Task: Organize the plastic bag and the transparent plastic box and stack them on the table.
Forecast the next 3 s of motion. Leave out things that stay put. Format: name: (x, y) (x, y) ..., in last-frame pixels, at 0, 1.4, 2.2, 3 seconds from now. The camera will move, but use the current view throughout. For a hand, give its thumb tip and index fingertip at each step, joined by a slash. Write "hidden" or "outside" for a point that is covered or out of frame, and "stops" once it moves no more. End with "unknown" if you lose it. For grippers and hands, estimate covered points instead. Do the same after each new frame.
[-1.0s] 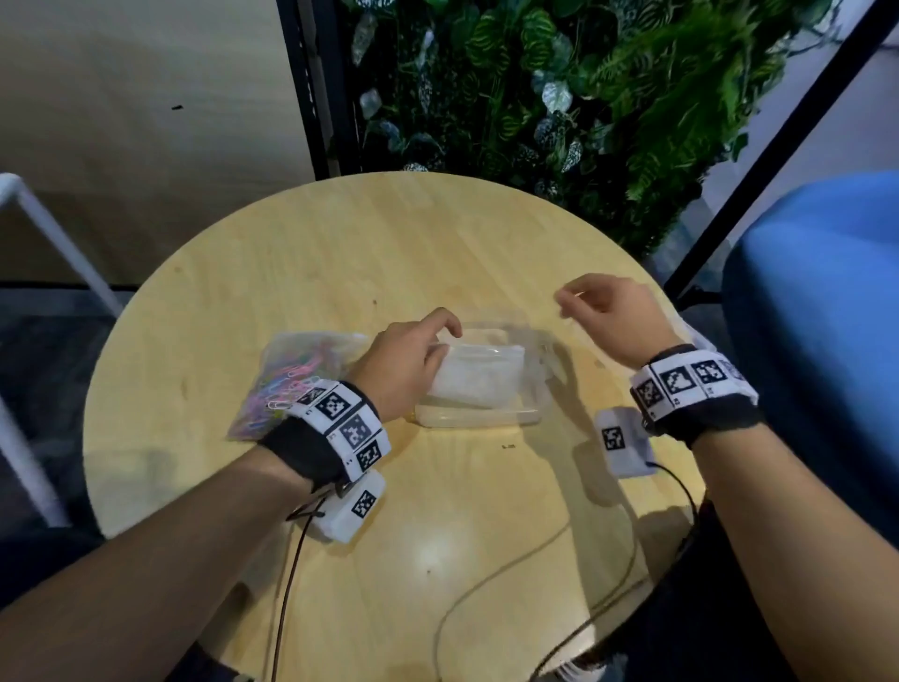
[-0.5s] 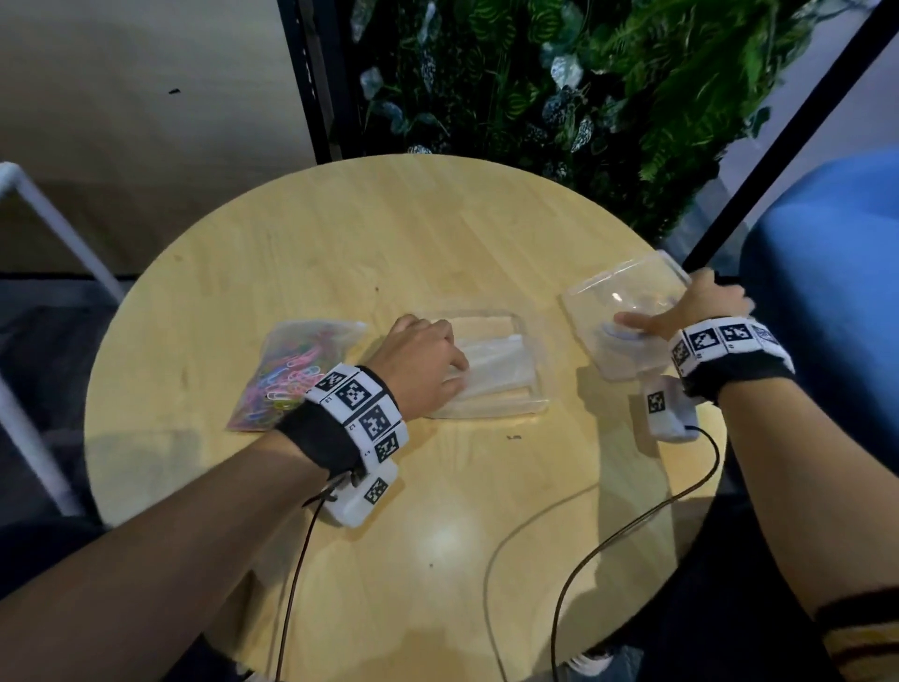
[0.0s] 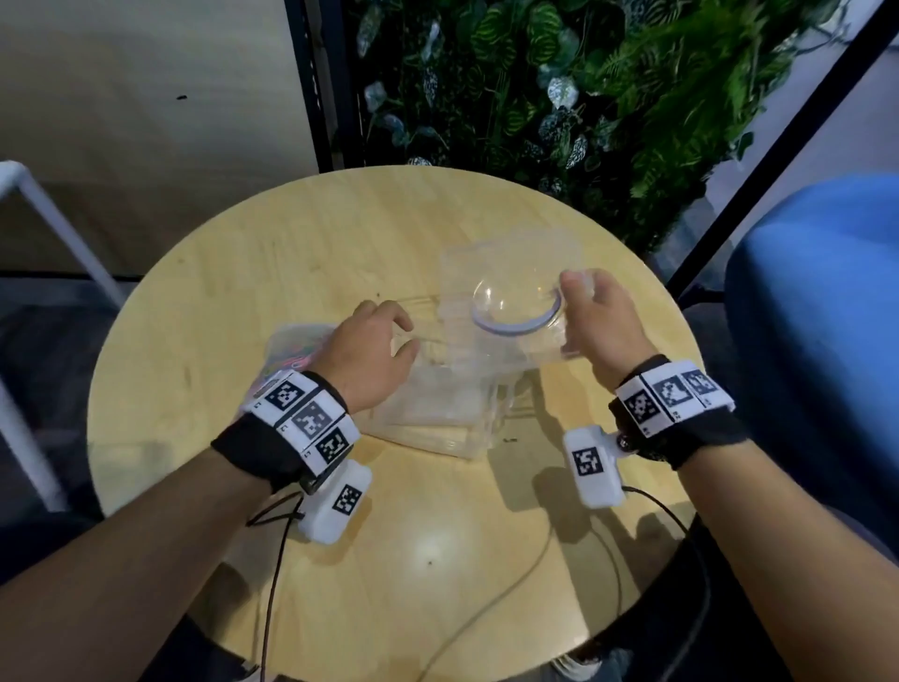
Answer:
transparent plastic box: (438, 397) (467, 415) (468, 403) (470, 401)
transparent lid with blue ring handle: (513, 301) (467, 393) (469, 382) (470, 380)
left hand: (419, 343)/(411, 329) (429, 400)/(418, 370) (430, 380)/(414, 343) (409, 370)/(400, 385)
right hand: (567, 269)/(561, 287) (543, 367)/(528, 367) (541, 376)/(534, 354) (534, 370)/(537, 373)

